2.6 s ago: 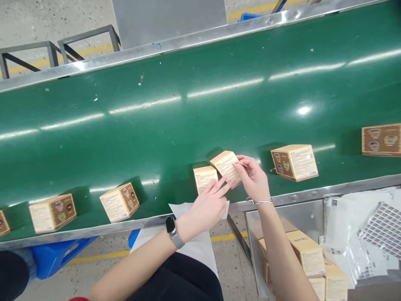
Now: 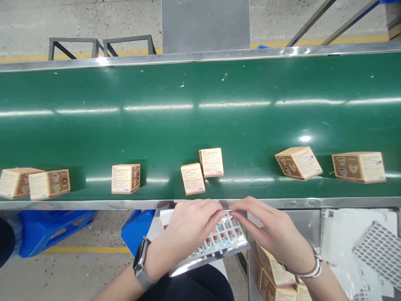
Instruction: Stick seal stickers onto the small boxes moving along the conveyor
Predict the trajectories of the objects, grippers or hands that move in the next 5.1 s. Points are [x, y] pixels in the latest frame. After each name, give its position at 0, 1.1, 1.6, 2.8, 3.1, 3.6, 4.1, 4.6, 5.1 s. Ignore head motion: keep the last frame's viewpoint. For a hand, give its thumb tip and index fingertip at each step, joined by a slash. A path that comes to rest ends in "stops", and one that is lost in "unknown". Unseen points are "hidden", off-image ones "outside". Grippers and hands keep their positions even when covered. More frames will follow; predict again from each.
sheet of holographic seal stickers: [210, 240] [222, 201] [228, 202] [200, 230] [195, 230] [203, 213] [199, 202] [198, 202] [172, 228]
small tan and brown box: [211, 162] [240, 164] [244, 163] [269, 162] stops
left hand: [223, 212]/[217, 220] [242, 193]/[236, 196] [246, 193]/[240, 195] [207, 202]/[208, 209] [205, 202]/[205, 210] [219, 207]/[214, 212] [213, 197]/[218, 197] [214, 199]/[216, 199] [190, 209]/[189, 211]
right hand: [238, 211]/[230, 214] [250, 161]/[248, 164] [251, 160]/[255, 162] [217, 201]/[210, 201] [214, 202]/[208, 200] [238, 170]/[238, 173] [235, 166]/[235, 168] [235, 164]/[245, 162] [191, 209]/[187, 200]

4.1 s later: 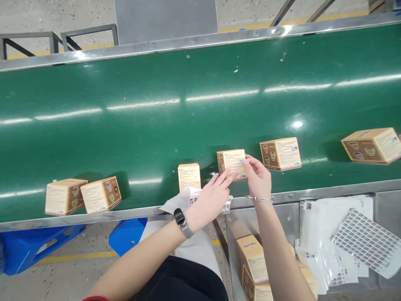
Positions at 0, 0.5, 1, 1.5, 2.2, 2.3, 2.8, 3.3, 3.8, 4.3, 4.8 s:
sheet of holographic seal stickers: [207, 201] [206, 201] [185, 235] [166, 234] [176, 222] [182, 219] [182, 214] [185, 214] [131, 259] [91, 268] [107, 250]
left hand: [222, 195]/[226, 194] [223, 197]/[224, 196] [202, 212]/[201, 214] [173, 217]/[171, 224] [176, 210]/[177, 215] [183, 210]/[180, 217] [184, 207]/[182, 213] [187, 204]/[187, 211] [145, 238]/[146, 242] [109, 241]/[108, 248] [111, 238]/[111, 243]
right hand: [242, 160]/[241, 163] [241, 159]/[251, 155] [204, 213]/[198, 203] [185, 220]/[183, 220] [204, 193]/[204, 197] [211, 180]/[214, 183] [207, 176]/[210, 178] [210, 173]/[222, 171] [128, 249]/[140, 235] [111, 242]/[111, 242] [137, 211]/[138, 214]

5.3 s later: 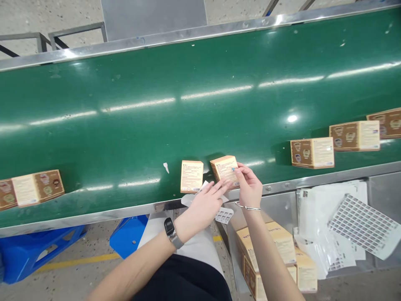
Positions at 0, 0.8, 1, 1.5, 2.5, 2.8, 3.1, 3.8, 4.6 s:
sheet of holographic seal stickers: [218, 213] [236, 214] [231, 226] [206, 220] [204, 227] [217, 208] [222, 198] [235, 198] [223, 222]
small tan and brown box: [192, 176] [192, 176] [192, 176] [192, 176] [192, 176] [192, 176] [236, 161] [254, 155] [279, 151]
left hand: [219, 204]/[217, 204] [237, 203]/[234, 206] [226, 213]/[225, 219] [201, 214]/[195, 215] [214, 214]/[204, 217] [213, 202]/[208, 206] [219, 195]/[216, 197] [232, 189]/[228, 196] [225, 211]/[220, 203]
right hand: [236, 170]/[234, 172] [269, 159]/[271, 159] [243, 177]/[249, 163] [217, 188]/[211, 181] [223, 208]/[212, 210] [249, 172]/[247, 175] [251, 158]/[246, 160] [263, 155]/[262, 159] [224, 204]/[227, 207]

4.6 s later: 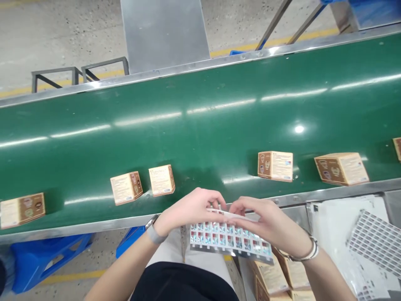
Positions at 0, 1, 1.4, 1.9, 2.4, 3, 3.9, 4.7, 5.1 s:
sheet of holographic seal stickers: [229, 236] [195, 233] [198, 231] [212, 217] [220, 217] [235, 220] [229, 211] [234, 212] [241, 209]
left hand: [230, 224]/[225, 216] [194, 221]/[195, 230] [200, 214]/[199, 221] [208, 209]/[204, 214] [215, 207]/[213, 214] [223, 212]/[226, 216] [220, 206]/[218, 210] [230, 201]/[228, 208] [236, 199]/[235, 206]
right hand: [229, 216]/[232, 220] [201, 214]/[203, 224] [207, 215]/[201, 218] [219, 168]/[221, 173] [229, 167]/[231, 170] [243, 175]/[245, 171] [228, 169]/[229, 173] [242, 167]/[244, 170] [265, 159]/[269, 162]

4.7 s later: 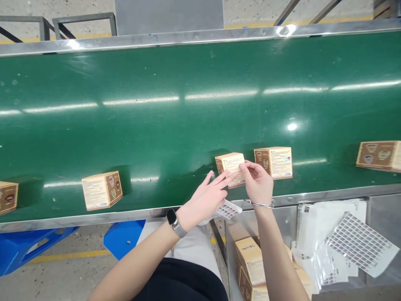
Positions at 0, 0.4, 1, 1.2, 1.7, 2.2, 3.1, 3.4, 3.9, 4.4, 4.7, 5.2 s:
sheet of holographic seal stickers: [227, 209] [235, 207] [182, 237] [168, 239] [156, 235] [171, 224] [192, 225] [170, 232] [152, 230] [136, 235] [132, 240] [138, 241]
left hand: [224, 198]/[221, 205] [231, 197]/[229, 204] [173, 222]/[177, 226] [164, 226]/[169, 231] [153, 218]/[156, 227] [169, 221]/[167, 228] [188, 220]/[188, 226] [166, 219]/[172, 219] [148, 221]/[146, 231] [121, 222]/[121, 230] [129, 224]/[131, 232] [136, 225]/[136, 235]
right hand: [240, 165]/[241, 167] [266, 159]/[268, 161] [183, 220]/[182, 220] [171, 221]/[170, 229] [162, 222]/[155, 225] [182, 181]/[184, 183] [216, 176]/[220, 176] [172, 218]/[170, 212] [150, 217]/[148, 210] [144, 199]/[148, 201] [140, 188]/[146, 189] [145, 187]/[150, 188]

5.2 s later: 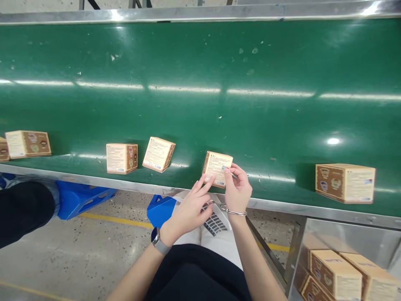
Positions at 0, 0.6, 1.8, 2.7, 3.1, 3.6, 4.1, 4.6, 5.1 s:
sheet of holographic seal stickers: [214, 220] [232, 223] [227, 216] [221, 203] [230, 204] [241, 204] [267, 211] [252, 219] [245, 237]
left hand: [209, 205]/[210, 214] [227, 206]/[226, 216] [224, 204]/[224, 209] [221, 197]/[221, 203] [231, 198]/[230, 205] [242, 201]/[241, 207] [252, 199]/[248, 208] [257, 216]/[256, 201] [255, 222]/[235, 225]
right hand: [227, 169]/[225, 171] [247, 165]/[254, 173] [228, 193]/[223, 197] [240, 160]/[238, 163] [251, 161]/[248, 164] [264, 160]/[267, 168] [287, 186]/[281, 177] [260, 214]/[252, 201] [268, 226]/[264, 229]

